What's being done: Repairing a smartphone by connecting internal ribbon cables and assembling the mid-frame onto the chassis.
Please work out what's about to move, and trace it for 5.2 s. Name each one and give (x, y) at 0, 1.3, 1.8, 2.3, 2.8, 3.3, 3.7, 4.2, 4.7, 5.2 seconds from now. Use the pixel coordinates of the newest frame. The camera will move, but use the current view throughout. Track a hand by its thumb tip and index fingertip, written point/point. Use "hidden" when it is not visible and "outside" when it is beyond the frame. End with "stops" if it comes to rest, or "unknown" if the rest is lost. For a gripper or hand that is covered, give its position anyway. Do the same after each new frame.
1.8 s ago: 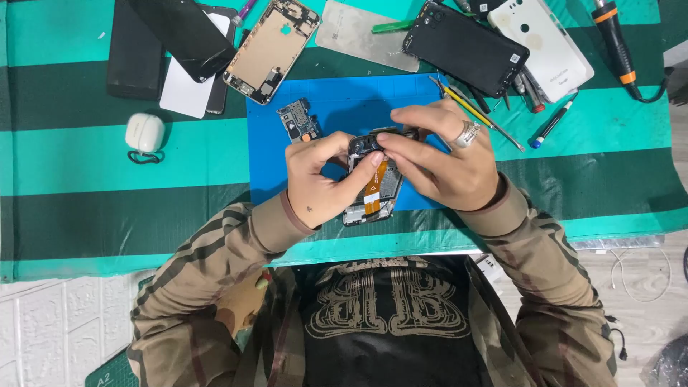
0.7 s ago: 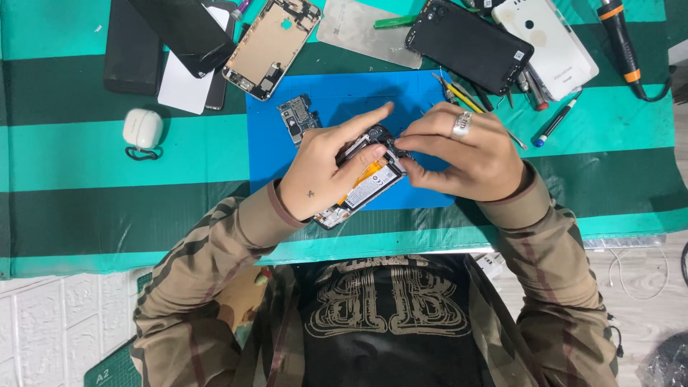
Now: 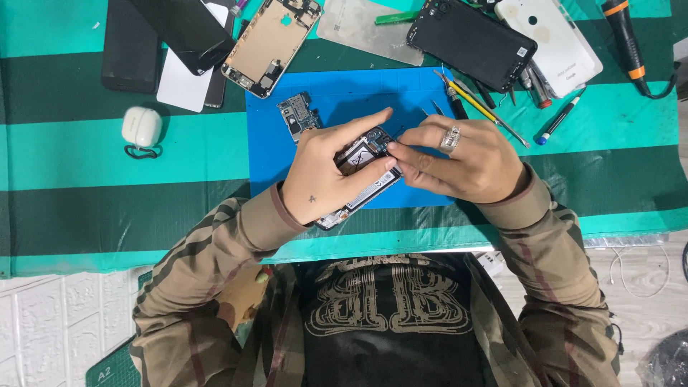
open phone chassis with battery and orange ribbon cable: (358, 180) (361, 175) (363, 178) (361, 179) (361, 181) (361, 193) stops
left hand: (386, 158)/(391, 109) (380, 152)/(385, 127) (366, 151)/(392, 159) (373, 155)/(394, 161) (373, 152)/(397, 161) (378, 156)/(388, 155) (377, 162)/(377, 151) (380, 156)/(383, 157) stops
right hand: (402, 157)/(398, 155) (401, 159)/(412, 153) (400, 155)/(408, 155) (401, 157)/(406, 159) (398, 156)/(400, 159) (394, 156)/(397, 153) (391, 159)/(397, 150) stops

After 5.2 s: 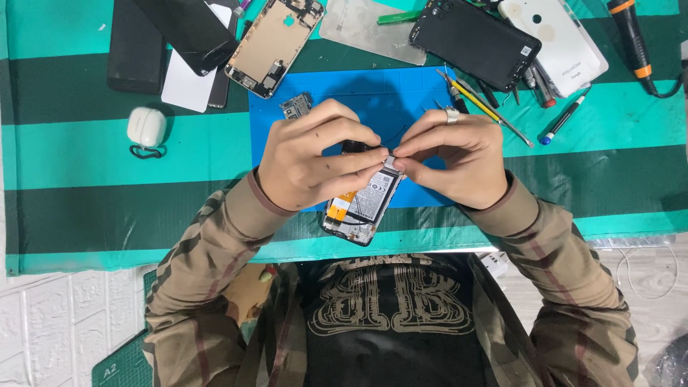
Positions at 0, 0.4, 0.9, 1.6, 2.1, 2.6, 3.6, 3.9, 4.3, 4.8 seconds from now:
open phone chassis with battery and orange ribbon cable: (362, 195) (361, 195) (361, 195) (373, 198) (375, 199) (380, 197) (384, 196) (385, 196) (387, 192) (392, 184)
left hand: (379, 155)/(384, 159) (377, 159)/(381, 159) (368, 155)/(379, 161) (384, 174)/(385, 155) (389, 178)/(387, 156) (375, 162)/(383, 141) (379, 157)/(390, 139) (379, 151)/(392, 137) (372, 154)/(393, 124) (374, 154)/(389, 115)
right hand: (391, 163)/(397, 153) (391, 165)/(397, 156) (397, 163)/(397, 156) (394, 177)/(402, 149) (395, 173)/(403, 157) (397, 162)/(396, 161) (399, 163)/(400, 165) (402, 157)/(397, 161) (405, 157)/(404, 155) (421, 144)/(431, 140)

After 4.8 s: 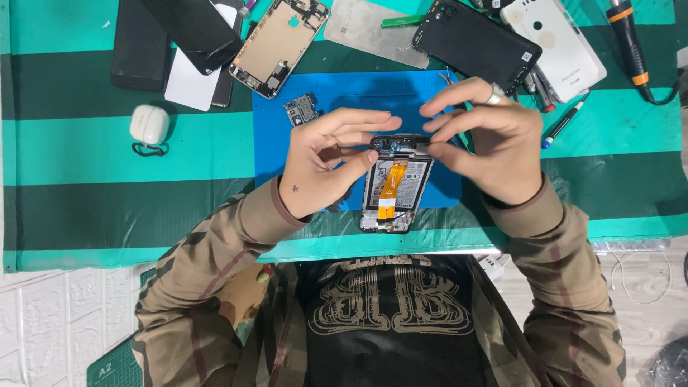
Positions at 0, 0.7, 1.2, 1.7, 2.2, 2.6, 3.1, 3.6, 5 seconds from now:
open phone chassis with battery and orange ribbon cable: (394, 183) (394, 178) (394, 178) (391, 172) (389, 171) (389, 171) (362, 138) (318, 101) (316, 111)
small black phone component: (427, 141) (453, 98) (444, 109) (448, 113) (446, 118) (422, 135) (458, 104) (433, 114) (435, 116)
oblong black speaker module: (338, 201) (338, 201) (338, 201) (338, 201) (338, 201) (338, 201) (338, 201) (338, 201) (357, 181)
left hand: (378, 153)/(393, 114) (371, 144)/(381, 118) (378, 147)/(382, 117) (373, 143)/(375, 118) (370, 145)/(369, 116) (370, 145)/(371, 116) (329, 93)/(322, 68) (296, 58)/(259, 24) (354, 215)/(375, 162)
right hand: (424, 144)/(434, 140) (455, 106)/(460, 90) (446, 117)/(447, 97) (451, 119)/(453, 99) (450, 122)/(453, 113) (427, 145)/(429, 128) (462, 108)/(470, 93) (442, 112)/(442, 106) (444, 112)/(441, 109)

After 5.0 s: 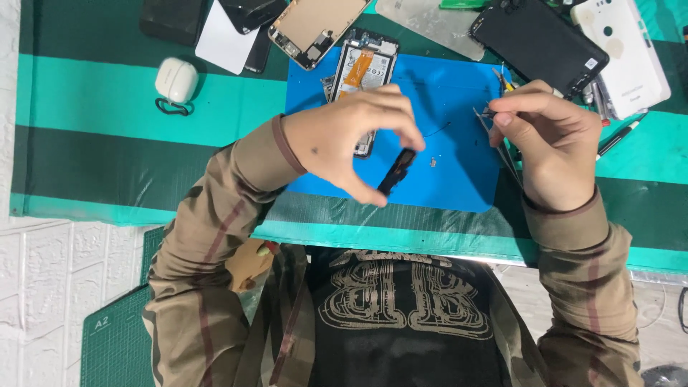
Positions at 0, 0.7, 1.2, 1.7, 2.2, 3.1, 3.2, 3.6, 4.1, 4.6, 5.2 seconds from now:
small black phone component: (487, 114) (486, 116) (483, 120) (457, 143) (444, 146) (444, 142) (445, 142) (452, 140) (452, 138) (446, 141) (453, 140)
oblong black speaker module: (397, 173) (397, 112) (418, 130) (427, 121) (431, 132) (435, 136) (434, 137) (435, 136) stops
left hand: (386, 208)/(417, 155) (361, 93)/(444, 115) (419, 173)/(440, 93) (438, 160)/(433, 88) (438, 171)/(436, 103) (439, 167)/(450, 103) (439, 167)/(450, 104) (439, 165)/(449, 97) (437, 161)/(451, 92) (439, 163)/(453, 98) (441, 168)/(454, 93)
right hand: (498, 111)/(495, 107) (493, 118)/(492, 109) (490, 125)/(488, 114) (463, 150)/(465, 136) (444, 159)/(458, 144) (442, 148)/(453, 141) (443, 149)/(452, 145) (455, 146)/(460, 144) (457, 143)/(458, 145) (452, 146)/(453, 146) (459, 142)/(463, 145)

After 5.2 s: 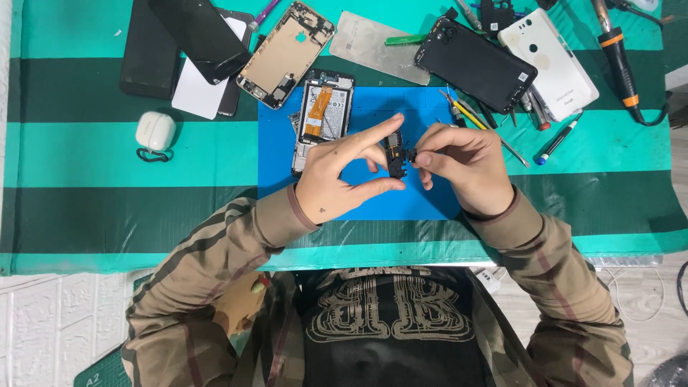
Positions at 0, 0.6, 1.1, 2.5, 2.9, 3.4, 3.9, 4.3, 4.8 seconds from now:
small black phone component: (411, 156) (407, 159) (412, 160) (426, 146) (419, 152) (406, 158) stops
left hand: (401, 182)/(397, 116) (403, 184)/(400, 120) (401, 180)/(398, 118) (397, 176)/(398, 113) (397, 176)/(399, 113) (398, 177)/(403, 118) (397, 176)/(405, 120) (400, 177)/(406, 131) (400, 179)/(407, 136)
right hand: (417, 157)/(420, 159) (413, 160)/(415, 162) (417, 163)/(423, 162) (425, 148)/(421, 136) (414, 162)/(422, 143) (411, 164)/(411, 150) (407, 162)/(415, 142) (403, 160)/(416, 153) (406, 159)/(421, 155)

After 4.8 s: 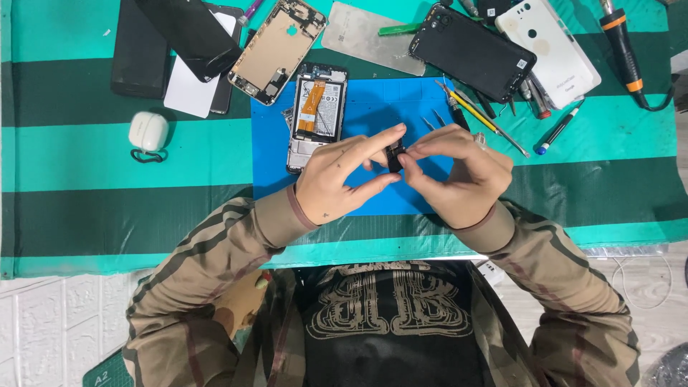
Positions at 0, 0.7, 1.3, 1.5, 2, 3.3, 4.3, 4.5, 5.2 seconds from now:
small black phone component: (399, 153) (414, 146) (403, 157) (401, 156) (399, 161) hidden hidden hidden hidden
oblong black speaker module: (393, 154) (388, 145) (393, 154) (393, 152) (398, 155) (389, 153) (360, 150) (358, 149) (352, 149)
left hand: (395, 174)/(399, 129) (393, 169)/(391, 112) (391, 177)/(399, 117) (386, 173)/(400, 112) (376, 167)/(410, 126) (390, 166)/(399, 121) (368, 151)/(388, 131) (361, 150)/(380, 128) (311, 272)/(290, 261)
right hand: (400, 153)/(415, 149) (413, 150)/(429, 123) (406, 159)/(419, 125) (404, 158)/(418, 124) (407, 160)/(428, 97) (398, 163)/(414, 115) (463, 246)/(455, 234) (555, 204)/(553, 208) (558, 205)/(559, 220)

